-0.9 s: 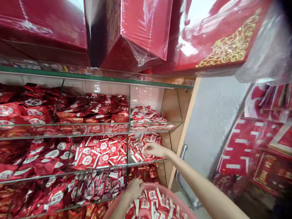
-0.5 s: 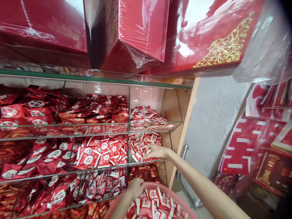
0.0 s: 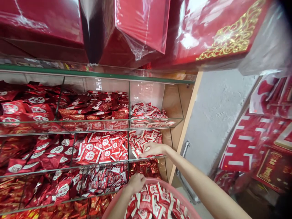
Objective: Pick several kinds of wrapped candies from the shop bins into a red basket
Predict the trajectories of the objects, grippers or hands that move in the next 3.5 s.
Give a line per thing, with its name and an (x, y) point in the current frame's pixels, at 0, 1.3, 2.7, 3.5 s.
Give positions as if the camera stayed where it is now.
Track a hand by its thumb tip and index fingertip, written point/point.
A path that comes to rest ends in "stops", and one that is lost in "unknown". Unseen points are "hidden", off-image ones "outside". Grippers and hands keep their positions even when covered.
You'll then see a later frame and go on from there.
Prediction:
red plastic basket: (151, 204) (152, 209) (153, 201) (152, 197)
right hand: (142, 157)/(145, 154) outside unknown

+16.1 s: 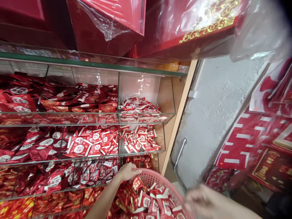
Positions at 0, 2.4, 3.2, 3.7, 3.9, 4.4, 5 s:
red plastic basket: (145, 198) (145, 207) (149, 212) (151, 215) (150, 213) (150, 213) (150, 218)
red and white candy packets: hidden hidden (136, 162) (143, 199) (143, 200) (141, 199) (144, 199)

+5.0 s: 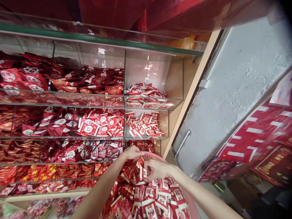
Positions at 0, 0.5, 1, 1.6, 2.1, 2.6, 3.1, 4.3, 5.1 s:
red plastic basket: (150, 190) (149, 184) (146, 176) (145, 171) (140, 167) (143, 171) (144, 172) (148, 179) (148, 180)
red candy packet with white ends: hidden hidden hidden hidden hidden (144, 126) (144, 131) (138, 126) (151, 153)
right hand: (148, 183)/(147, 172) (149, 176)/(146, 169) (148, 123)/(145, 116) (138, 118)/(140, 119) (134, 114)/(132, 115) (145, 119)/(142, 120) (146, 122)/(143, 119) (138, 133)/(141, 126) (151, 161)/(146, 145)

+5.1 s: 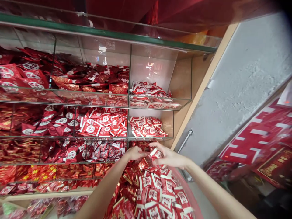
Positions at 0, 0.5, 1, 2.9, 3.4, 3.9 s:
red candy packet with white ends: (156, 155) (149, 169) (151, 168) hidden hidden hidden
right hand: (156, 164)/(150, 146) (152, 178)/(141, 161) (153, 178)/(145, 157) (148, 137)/(153, 128) (155, 135)/(156, 129) (161, 133)/(157, 127)

